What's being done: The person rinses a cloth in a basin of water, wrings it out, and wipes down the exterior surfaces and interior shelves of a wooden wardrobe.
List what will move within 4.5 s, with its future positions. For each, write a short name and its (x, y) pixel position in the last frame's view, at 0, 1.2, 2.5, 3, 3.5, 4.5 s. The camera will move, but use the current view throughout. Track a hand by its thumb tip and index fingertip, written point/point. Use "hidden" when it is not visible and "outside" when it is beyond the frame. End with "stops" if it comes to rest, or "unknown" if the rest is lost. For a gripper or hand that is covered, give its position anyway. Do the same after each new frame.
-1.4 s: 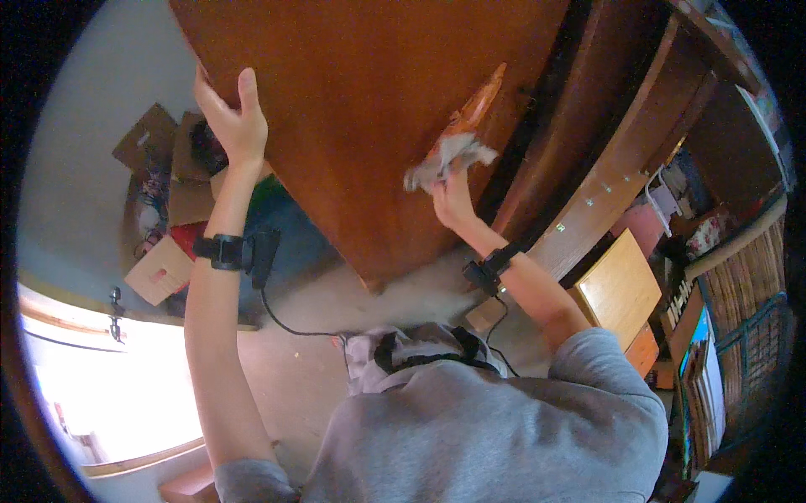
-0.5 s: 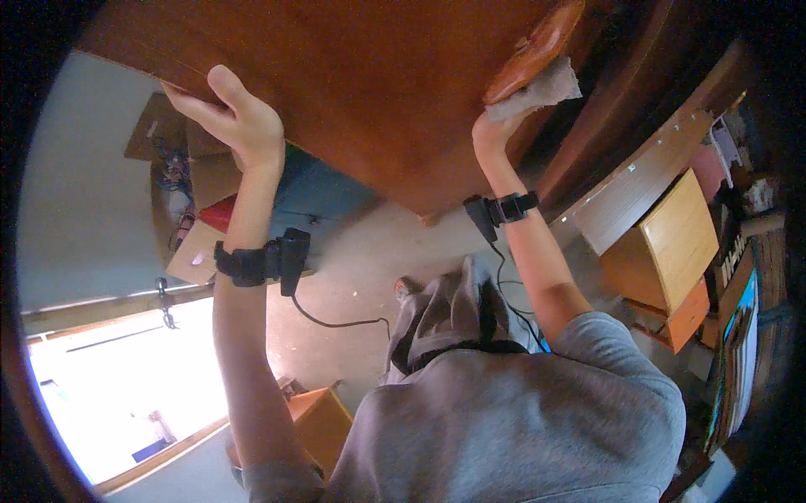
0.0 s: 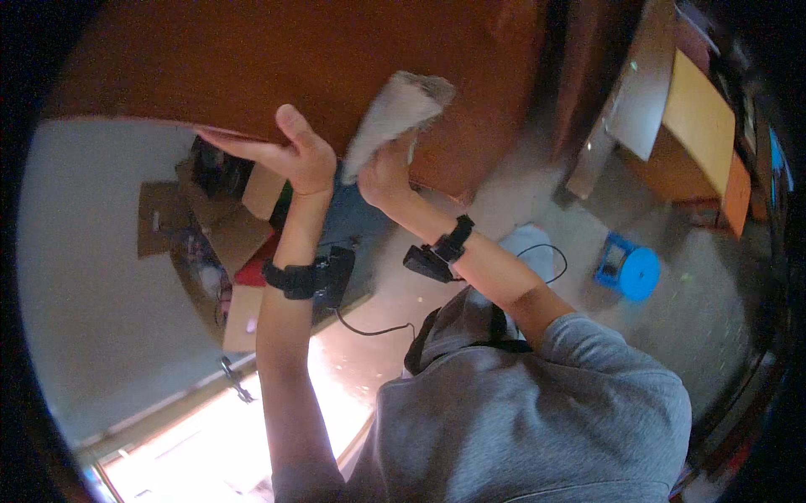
grey cleaning cloth: (398, 113) (443, 76) hidden hidden hidden outside
left hand: (291, 104)/(195, 134) (273, 110)/(190, 127) (261, 120)/(200, 132) (265, 127)/(202, 135) (264, 121)/(201, 133) (261, 121)/(199, 135)
right hand: (367, 144)/(388, 102) (406, 116)/(409, 102) unknown

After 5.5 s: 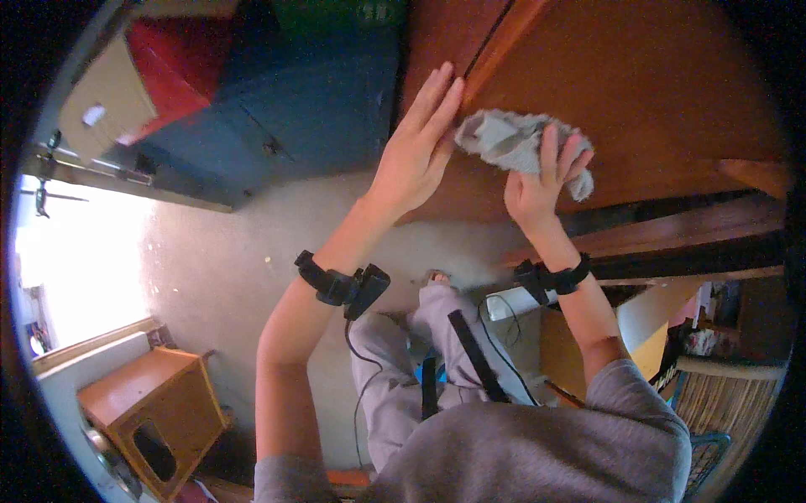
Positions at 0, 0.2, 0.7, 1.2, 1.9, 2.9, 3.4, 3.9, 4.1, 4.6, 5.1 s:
grey cleaning cloth: (519, 143) (457, 171) (440, 203) (599, 167) (548, 135) (575, 190) (469, 222) (438, 195) (421, 206) (474, 216) (516, 190)
left hand: (447, 134)/(458, 80) (416, 182)/(424, 147) (419, 175)/(409, 147) (423, 118)/(405, 79) (416, 115)/(393, 80) (412, 176)/(393, 167) (422, 185)/(403, 172) (420, 182)/(403, 173) (423, 182)/(402, 171) (425, 181)/(399, 168) (429, 185)/(396, 172)
right hand: (508, 165)/(502, 155) (452, 185)/(444, 174) (443, 219)/(436, 206) (565, 174)/(594, 163) (524, 159)/(545, 137) (542, 189)/(562, 180) (472, 229)/(461, 220) (438, 212)/(440, 209) (415, 217)/(402, 206) (480, 227)/(473, 211) (512, 202)/(523, 191)

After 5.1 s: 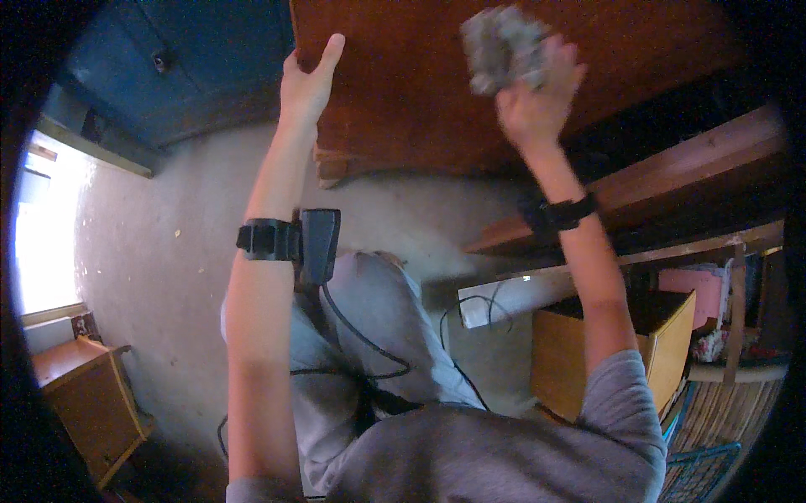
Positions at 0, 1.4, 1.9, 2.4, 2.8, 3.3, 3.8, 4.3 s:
grey cleaning cloth: (504, 50) outside (303, 20) (374, 148) (678, 12) outside outside hidden
left hand: (342, 40)/(302, 52) (333, 39)/(309, 53) (268, 45)/(294, 46) (321, 30)/(303, 24) (316, 31)/(298, 28) (318, 37)/(307, 34) (323, 36)/(309, 29) (318, 37)/(301, 32)
right hand: (499, 85)/(517, 42) (511, 23)/outside (323, 54)/(302, 14) (384, 158)/(360, 141) (636, 28)/(668, 3) (560, 30)/outside (323, 2)/outside unknown

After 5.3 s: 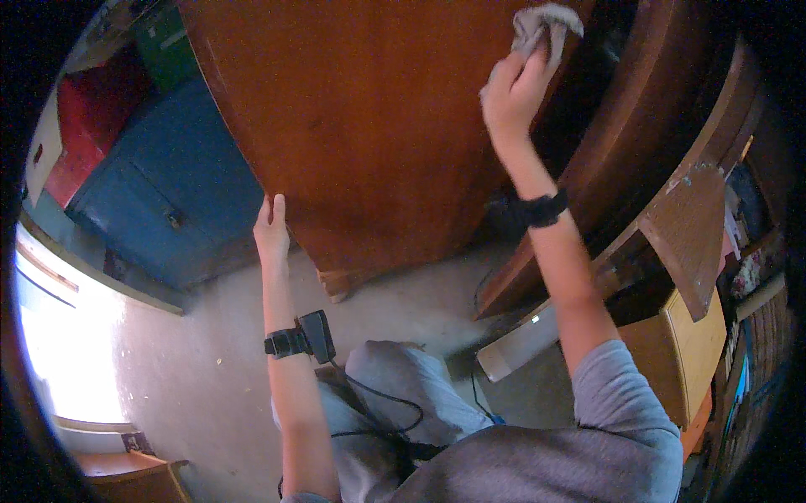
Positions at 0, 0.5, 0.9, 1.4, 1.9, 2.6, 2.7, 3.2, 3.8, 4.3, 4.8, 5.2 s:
grey cleaning cloth: (545, 33) (491, 161) (380, 144) (419, 68) (304, 193) (327, 256) (331, 259) (390, 160) (381, 232) (506, 85) (465, 190) (439, 280)
left hand: (279, 195)/(269, 194) (276, 193)/(264, 195) (279, 190)/(266, 190) (284, 193)/(274, 182) (265, 191)/(264, 177) (291, 181)/(270, 178) stops
right hand: (505, 63)/(529, 39) (465, 168)/(480, 144) (390, 172)/(381, 135) (363, 79)/(346, 40) (309, 217)/(286, 201) (328, 264)/(303, 256) (338, 266)/(315, 259) (417, 171)/(398, 137) (402, 236)/(373, 225) (466, 103)/(474, 76) (436, 207)/(445, 202) (436, 267)/(439, 262)

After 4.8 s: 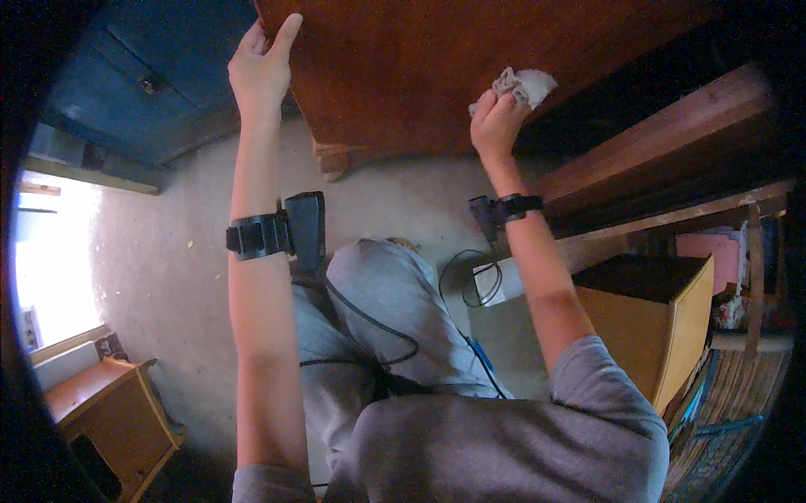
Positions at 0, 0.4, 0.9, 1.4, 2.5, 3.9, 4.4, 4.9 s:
grey cleaning cloth: (521, 88) (453, 178) (393, 163) (500, 148) hidden outside (437, 65) (786, 281)
left hand: (301, 18)/(270, 23) (306, 19)/(274, 18) (295, 13)/(280, 7) (300, 17)/(267, 21) (289, 23)/(271, 16) (266, 36)/(237, 18) outside (733, 148)/(719, 114)
right hand: (482, 96)/(493, 93) (453, 163)/(457, 158) (398, 151)/(387, 147) (506, 130)/(506, 118) unknown

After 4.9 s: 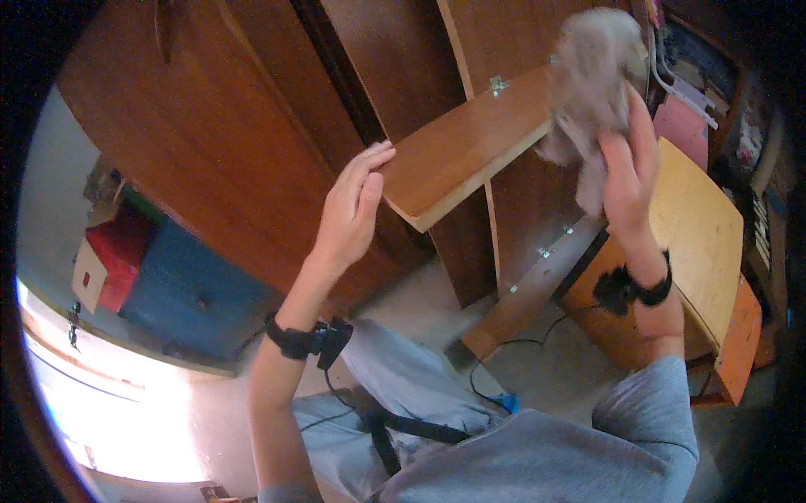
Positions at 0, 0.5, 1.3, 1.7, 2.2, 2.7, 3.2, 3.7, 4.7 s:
grey cleaning cloth: (592, 96) (405, 128) (503, 138) (545, 183) (522, 182) (508, 183) (520, 182) (579, 135) (589, 132)
left hand: (381, 174)/(389, 152) (384, 182)/(389, 155) (544, 190)/(539, 149) (519, 244)/(526, 211) (399, 335)/(409, 316) (489, 228)/(483, 195) (505, 208)/(459, 203) (513, 236)/(447, 219) (495, 177)/(454, 184)
right hand: (610, 127)/(605, 80) (442, 137)/(411, 122) (499, 111)/(486, 113) (550, 207)/(548, 173) (513, 211)/(523, 191) (501, 214)/(511, 194) (546, 188)/(524, 180) (585, 154)/(586, 140) (612, 132)/(584, 122)

